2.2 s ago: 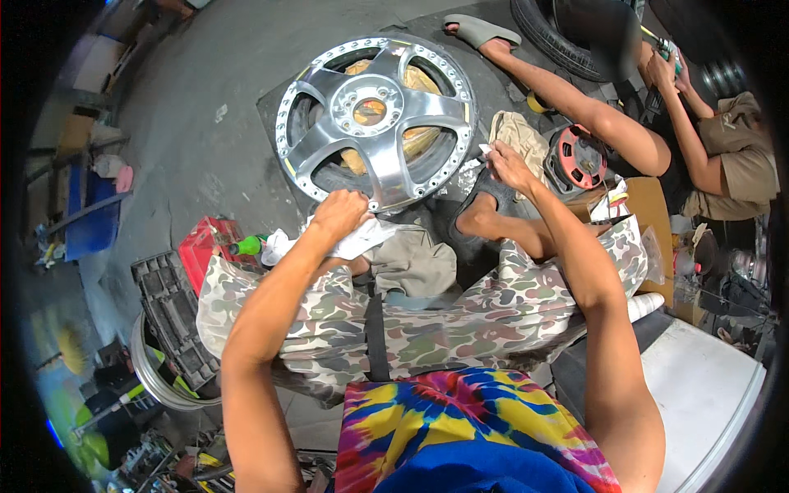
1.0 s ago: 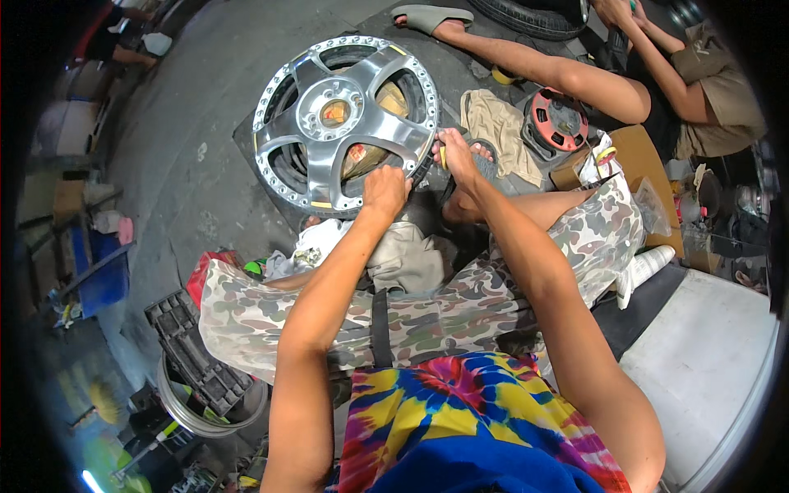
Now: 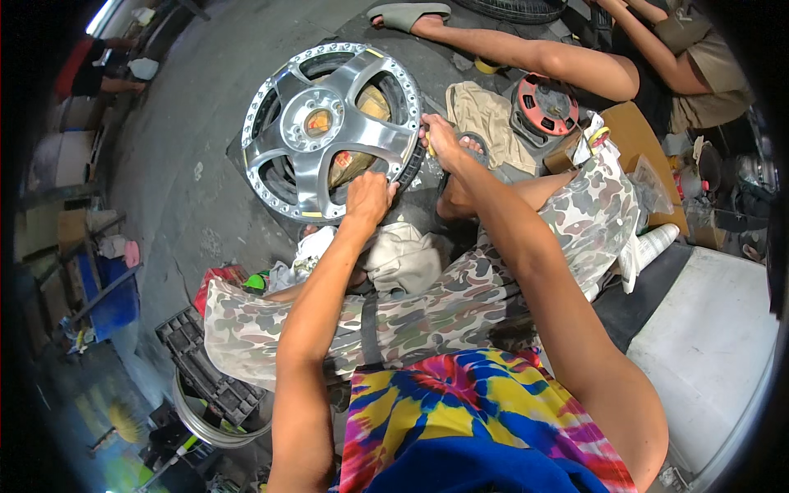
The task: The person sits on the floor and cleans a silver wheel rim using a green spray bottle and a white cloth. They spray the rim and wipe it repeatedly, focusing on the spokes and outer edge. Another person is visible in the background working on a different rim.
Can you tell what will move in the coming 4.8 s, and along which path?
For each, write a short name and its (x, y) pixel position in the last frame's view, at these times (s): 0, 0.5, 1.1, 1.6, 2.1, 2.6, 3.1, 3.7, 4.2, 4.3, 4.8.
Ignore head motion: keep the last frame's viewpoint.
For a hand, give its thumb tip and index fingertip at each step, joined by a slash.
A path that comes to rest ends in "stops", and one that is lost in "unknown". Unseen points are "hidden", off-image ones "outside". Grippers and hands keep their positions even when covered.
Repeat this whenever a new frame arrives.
small yellow-handled knife: (429, 145) (420, 151) (411, 165) (406, 179) (408, 179) hidden hidden hidden hidden hidden hidden
right hand: (423, 115)/(417, 123) (415, 120)/(410, 127) (409, 132)/(402, 139) (407, 146)/(401, 156) (412, 142)/(405, 155) (416, 139)/(415, 147) (409, 134)/(409, 143) (416, 139)/(414, 145) (408, 138)/(409, 148) (406, 140)/(408, 150) (383, 165)/(390, 166)

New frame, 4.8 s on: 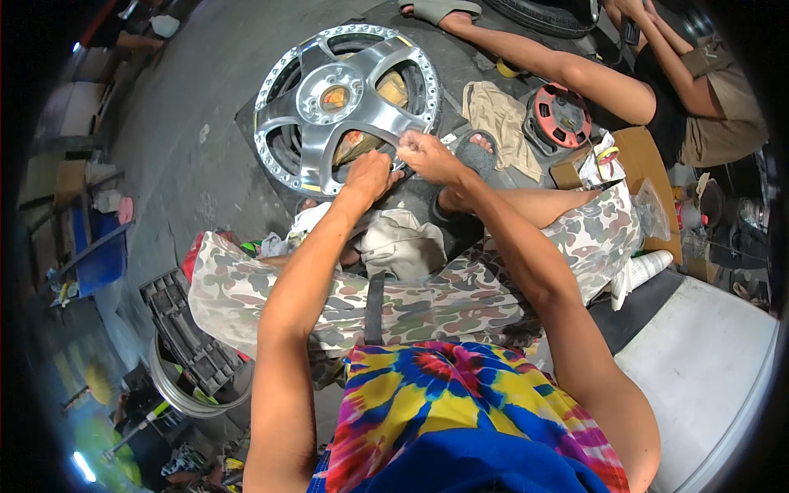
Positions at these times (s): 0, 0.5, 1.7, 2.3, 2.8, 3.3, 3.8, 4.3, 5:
silver five-spoke wheel rim: (337, 100) (334, 105) (334, 105) (334, 105) (334, 105) (334, 105) (334, 105) (332, 105) (352, 89)
small yellow-handled knife: hidden (360, 158) (248, 183) hidden hidden hidden (426, 145) (397, 146) (429, 37)
yellowish masking tape strips: hidden (360, 175) (179, 201) (195, 146) (174, 142) (164, 137) (127, 241) (215, 181) (347, 182)
left hand: (399, 175)/(382, 171) (368, 182)/(370, 181) (172, 212)/(183, 192) (171, 133)/(175, 129) (121, 126)/(124, 111) (102, 139)/(106, 115) (121, 249)/(146, 253) (231, 166)/(210, 196) (324, 176)/(334, 158)
right hand: (396, 150)/(402, 151) (362, 154)/(367, 159) (254, 187)/(247, 186) (171, 125)/(168, 125) (112, 132)/(105, 134) (137, 99)/(124, 80) (409, 159)/(424, 130) (394, 156)/(408, 122) (427, 39)/(416, 19)

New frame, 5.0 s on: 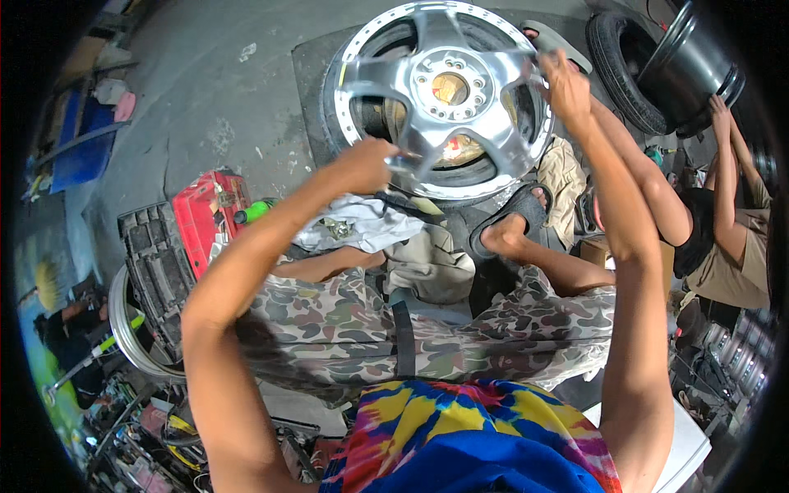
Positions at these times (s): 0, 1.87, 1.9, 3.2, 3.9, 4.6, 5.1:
small yellow-handled knife: (540, 79) (448, 178) stops
yellowish masking tape strips: (401, 185) (414, 207) (414, 208) (420, 204) (415, 191) (407, 193) (399, 192)
left hand: (380, 169)/(395, 154) (415, 186)/(421, 184) (415, 186)/(422, 184) (416, 186)/(423, 183) (420, 180)/(419, 183) (418, 183)/(417, 183) (414, 190)/(403, 191)
right hand: (536, 79)/(539, 57) (446, 181)/(445, 172) stops

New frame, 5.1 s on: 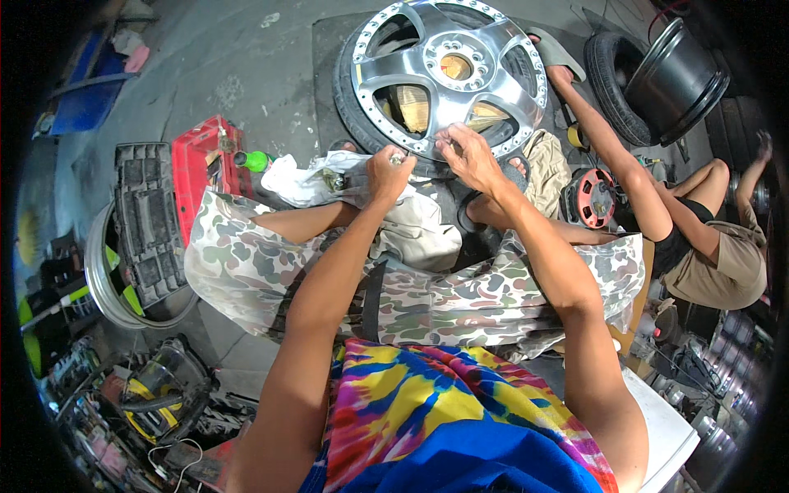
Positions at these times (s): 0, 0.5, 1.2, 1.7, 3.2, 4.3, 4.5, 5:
small yellow-handled knife: (449, 144) (447, 145) (443, 151) hidden hidden hidden hidden (495, 157)
yellowish masking tape strips: (397, 159) (393, 155) (241, 65) (223, 53) (167, 49) (275, 39) (247, 19) (384, 94)
left hand: (412, 159)/(401, 159) (403, 155)/(395, 154) (228, 60)/(229, 62) (213, 40)/(217, 43) (151, 15)/outside (251, 40)/(271, 12) (231, 19)/outside (403, 115)/(396, 84)
right hand: (441, 145)/(441, 138) (441, 148)/(441, 141) (435, 158)/(442, 144) (436, 165)/(431, 155) (509, 153)/(499, 152) (496, 148)/(487, 155) (498, 150)/(494, 155) (481, 157)/(490, 162)

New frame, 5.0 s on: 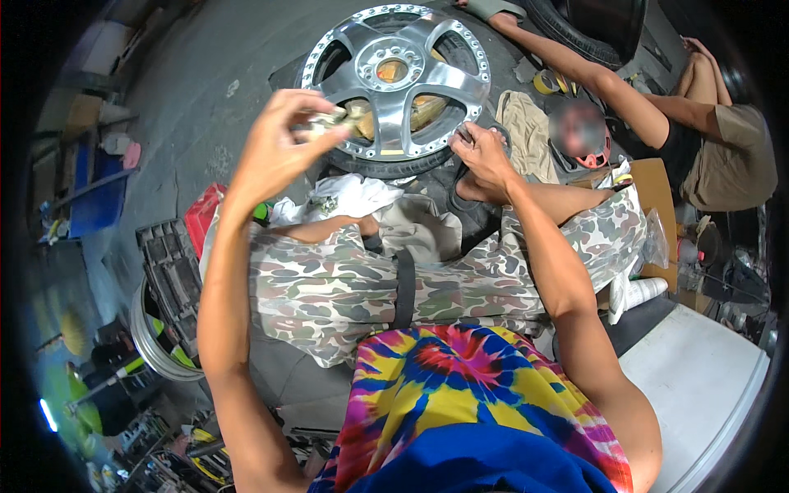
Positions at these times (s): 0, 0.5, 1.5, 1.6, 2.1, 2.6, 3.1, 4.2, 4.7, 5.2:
small yellow-handled knife: (465, 134) (417, 113) (294, 78) (282, 52) (334, 68) (384, 89) (429, 111) hidden (402, 149) hidden
yellowish masking tape strips: (320, 123) (391, 131) (247, 62) (238, 58) (249, 41) (199, 57) (267, 135) (273, 158) (273, 136) (273, 136)
left hand: (342, 134)/(329, 110) (405, 138)/(407, 132) (193, 67)/(204, 48) (175, 62)/(180, 37) (129, 159)/(135, 145) (166, 97)/(180, 81) (238, 138)/(244, 130) (252, 158)/(249, 148) (289, 99)/(295, 88) (358, 157)/(376, 147)
right hand: (451, 140)/(462, 141) (404, 127)/(410, 124) (274, 97)/(277, 83) (270, 72)/(273, 62) outside (182, 63)/(161, 57) (420, 125)/(419, 109) (382, 160)/(430, 125) (380, 162)/(423, 125) (480, 107)/(494, 77)

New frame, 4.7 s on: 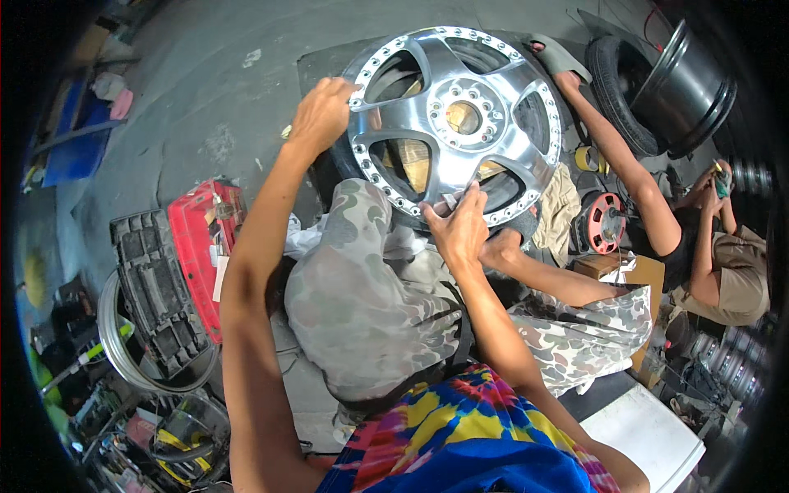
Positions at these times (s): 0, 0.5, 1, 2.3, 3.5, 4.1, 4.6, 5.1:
silver five-spoke wheel rim: (460, 120) (458, 122) (475, 132) (471, 124) (478, 128) (484, 133) stops
small yellow-handled knife: (451, 201) hidden hidden (465, 231) (477, 228) (451, 226) (474, 223) (483, 213)
yellowish masking tape strip: hidden hidden hidden hidden hidden hidden (463, 223) (374, 228)
left hand: (343, 108)/(352, 97) (403, 196)/(422, 190) (417, 108)/(424, 113) (459, 218)/(445, 203) (454, 217)/(445, 199) (447, 224)/(453, 201) (440, 241)/(445, 238) (345, 235)/(347, 227)
right hand: (425, 208)/(477, 183) (532, 179)/(553, 156) (526, 213)/(510, 214) (498, 200)/(484, 198) (491, 198)/(485, 199) (450, 231)/(450, 249) (482, 218)/(478, 230) (488, 215)/(482, 213)

